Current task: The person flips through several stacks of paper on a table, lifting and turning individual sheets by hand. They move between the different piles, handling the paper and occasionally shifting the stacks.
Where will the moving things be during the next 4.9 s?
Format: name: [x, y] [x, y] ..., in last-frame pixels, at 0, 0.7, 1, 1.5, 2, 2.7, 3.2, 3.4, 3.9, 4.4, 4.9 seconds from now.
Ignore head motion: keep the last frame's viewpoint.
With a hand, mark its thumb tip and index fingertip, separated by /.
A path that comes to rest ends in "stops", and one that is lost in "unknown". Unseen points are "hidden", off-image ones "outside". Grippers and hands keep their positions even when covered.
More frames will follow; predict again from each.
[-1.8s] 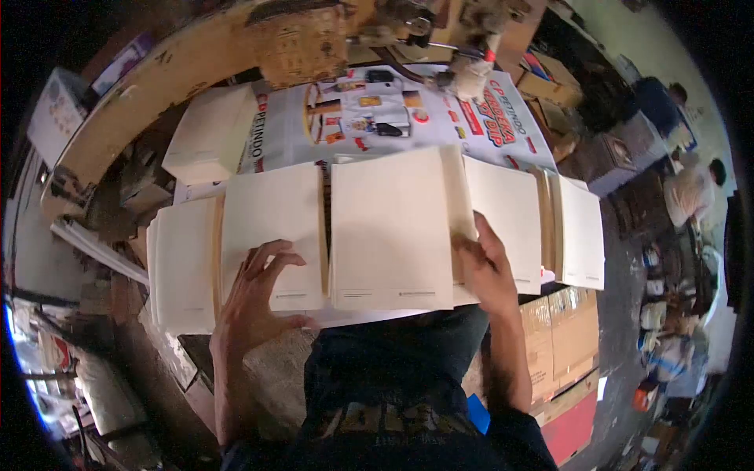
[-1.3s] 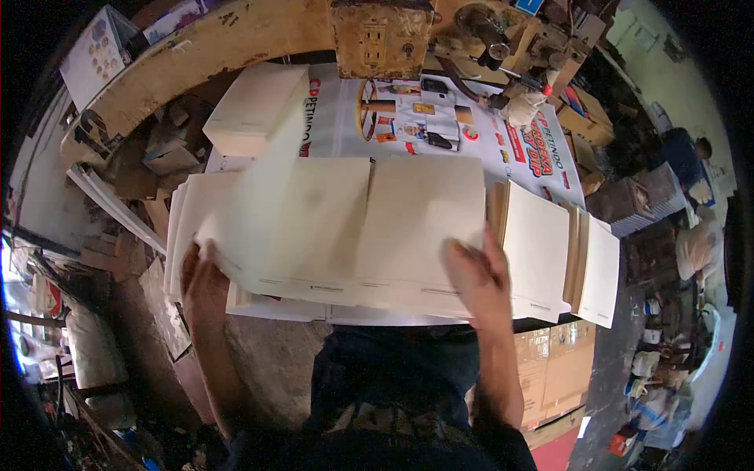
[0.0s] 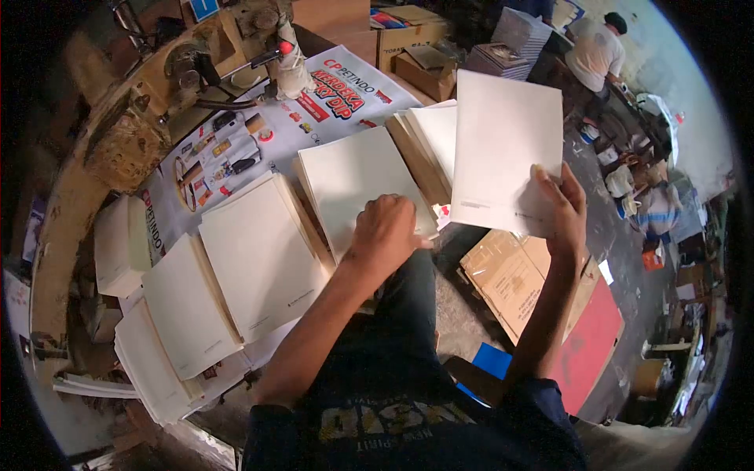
bundle of cream paper sheets: [507, 153] [378, 196] [381, 194] [384, 191] [379, 195] [302, 245] [286, 243] [219, 281] [173, 337] [146, 352] [145, 364]
bundle of cream paper sheets: hidden hidden hidden hidden hidden hidden hidden hidden hidden [444, 141] [489, 157]
left hand: [423, 240]/[406, 223] [314, 311]/[292, 273] [306, 305]/[299, 288] [306, 309]/[291, 302] [262, 299]/[258, 308] [240, 344]/[200, 305] [139, 370]/[134, 361] [121, 381]/[127, 357] [132, 375]/[127, 368] [113, 339]/[96, 336] [422, 234]/[405, 214]
right hand: [543, 169]/[539, 156] [413, 169]/[427, 171] [401, 179]/[427, 173] [401, 197]/[403, 173] [400, 201]/[416, 163] [321, 242]/[319, 211] [285, 253]/[289, 218] [210, 294]/[216, 263] [186, 359]/[173, 327] [427, 168]/[423, 151] [524, 156]/[529, 154]

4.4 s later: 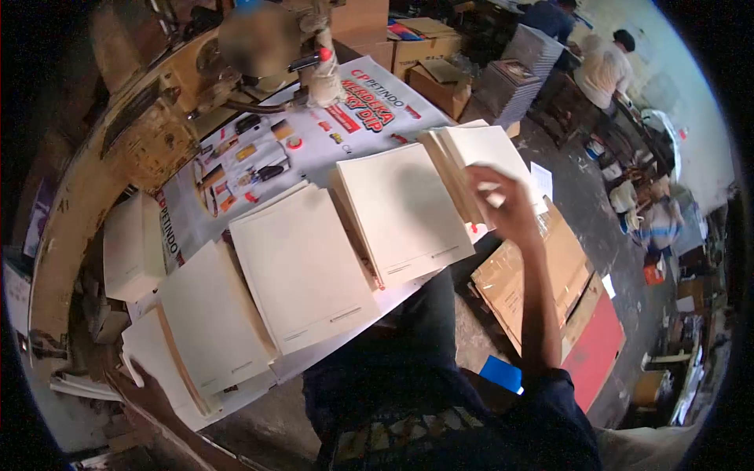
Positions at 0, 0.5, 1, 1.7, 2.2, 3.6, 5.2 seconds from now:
bundle of cream paper sheets: [489, 165] [517, 179] [459, 185] [414, 197] [315, 279] [365, 251] [353, 243]
left hand: [126, 352]/[105, 347] [464, 253]/[450, 234] [379, 316]/[354, 289] [287, 311]/[282, 311] [248, 379]/[219, 339] [269, 268]/[259, 246] [247, 372]/[223, 346]
right hand: [472, 190]/[469, 173] [550, 180]/[553, 177] [501, 196]/[499, 182] [457, 208]/[463, 182] [360, 278]/[366, 248] [424, 261]/[416, 237] [385, 240]/[394, 206]

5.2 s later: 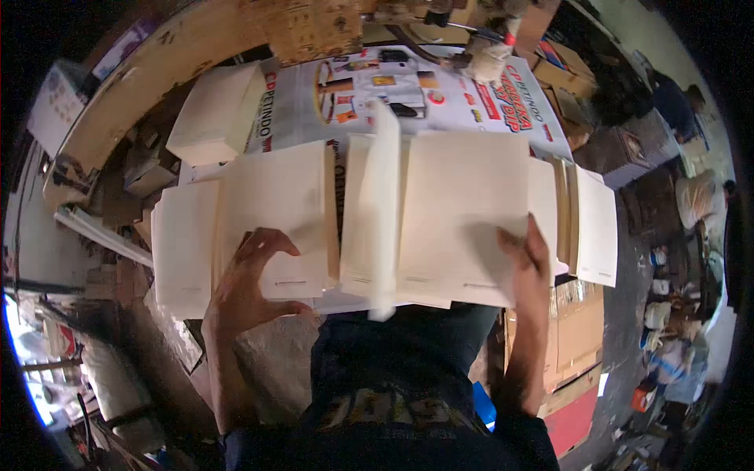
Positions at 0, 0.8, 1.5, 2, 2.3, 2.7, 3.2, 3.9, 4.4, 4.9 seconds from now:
bundle of cream paper sheets: [465, 218] [327, 212] [192, 234] [179, 243] stops
bundle of cream paper sheets: hidden hidden hidden [602, 229] [592, 231] [619, 240] [528, 219] [529, 214] [421, 223] [432, 200]
left hand: [306, 289]/[296, 250] [186, 244]/[209, 236] [162, 268]/[156, 252] [156, 241]/[143, 228] [410, 204]/[413, 174] [546, 265]/[541, 251] [439, 292]/[443, 251] [380, 248]/[372, 247] [301, 286]/[284, 247] [244, 266]/[237, 274]
right hand: [504, 232]/[518, 207] [342, 232]/[356, 195] [251, 282]/[247, 235] [604, 233]/[612, 226] [617, 252]/[617, 251] [641, 268]/[642, 260] [572, 241]/[571, 229] [562, 237]/[570, 219] [479, 237]/[487, 224] [465, 225]/[478, 205]

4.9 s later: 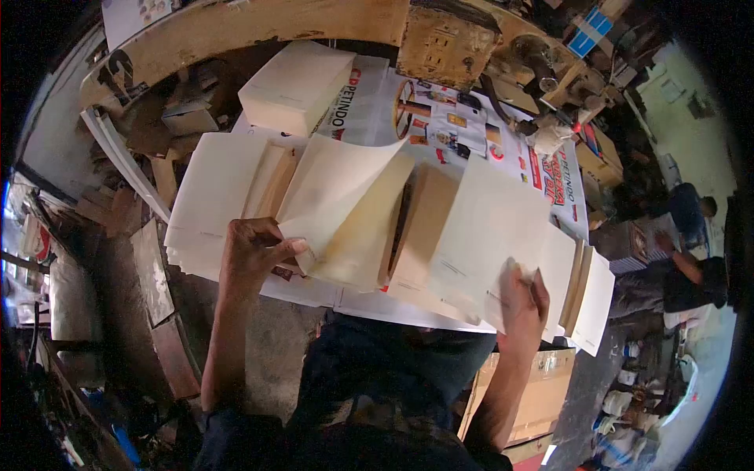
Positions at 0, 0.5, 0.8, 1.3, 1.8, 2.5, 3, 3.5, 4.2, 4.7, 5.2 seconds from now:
bundle of cream paper sheets: [489, 241] [305, 206] [353, 200] [598, 352] [569, 295] [537, 279] [541, 278] [569, 287] [473, 251] [477, 221] [270, 178]
left hand: [304, 242]/[290, 247] [268, 207]/[265, 193] [330, 255]/[342, 213] [550, 339]/[560, 324] [541, 319]/[539, 296] [446, 311]/[471, 282] [480, 301]/[473, 273] [461, 258]/[442, 257] [351, 268]/[355, 236] [262, 222]/[266, 230] [225, 191]/[221, 168]
right hand: [513, 270]/[522, 257] [349, 243]/[348, 209] [475, 263]/[466, 227] [603, 377]/[606, 368] [588, 318]/[589, 309] [559, 298]/[562, 292] [559, 299]/[565, 291] [588, 314]/[583, 303] [501, 274]/[515, 259] [513, 250]/[522, 234] [337, 255]/[338, 223]

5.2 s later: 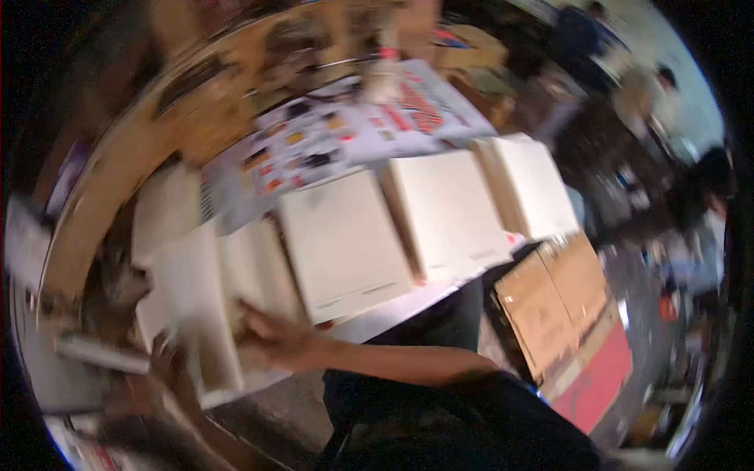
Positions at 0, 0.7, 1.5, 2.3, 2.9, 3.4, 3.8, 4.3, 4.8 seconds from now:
bundle of cream paper sheets: [194, 309] [172, 348] [172, 348] [172, 348] [172, 348] [172, 348] hidden hidden hidden
bundle of cream paper sheets: hidden [540, 189] [496, 198] [431, 210] [331, 263] [275, 285] [215, 311] [506, 214] [568, 210]
left hand: [173, 343]/[160, 328] [262, 267]/[247, 245] [415, 283]/[402, 252] [316, 276]/[316, 277] [262, 352]/[244, 337] [170, 357]/[183, 342] [196, 341]/[169, 321] [382, 228]/[373, 207] [497, 241]/[482, 238]
right hand: [245, 348]/[235, 321] [567, 192]/[567, 195] [523, 207]/[522, 192] [480, 211]/[484, 188] [384, 248]/[387, 229] [339, 270]/[347, 235] [265, 324]/[253, 281] [530, 235]/[531, 211] [590, 213]/[589, 204]

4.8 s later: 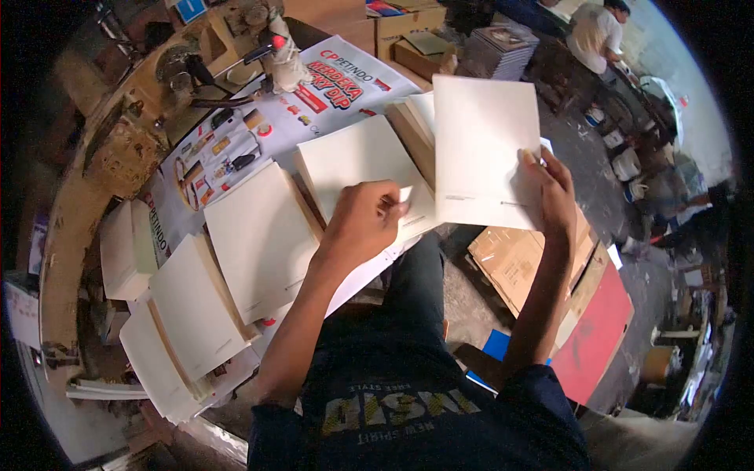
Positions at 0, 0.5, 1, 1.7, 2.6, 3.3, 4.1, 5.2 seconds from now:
bundle of cream paper sheets: [488, 153] [389, 179] [336, 192] [293, 202] [147, 347] [152, 366] stops
bundle of cream paper sheets: hidden hidden hidden hidden hidden [466, 140] [427, 149] [251, 251]
left hand: [408, 206]/[391, 206] [315, 292]/[284, 259] [214, 340]/[189, 309] [192, 353]/[196, 363] [134, 378]/[122, 369] [263, 255]/[247, 229] [325, 281]/[305, 242] [226, 356]/[205, 328]
right hand: [528, 153]/[530, 144] [424, 154]/[431, 145] [346, 191]/[350, 160] [299, 213]/[302, 192] [181, 367]/[166, 324] [499, 136]/[517, 128] [478, 155]/[476, 140] [274, 240]/[279, 216]

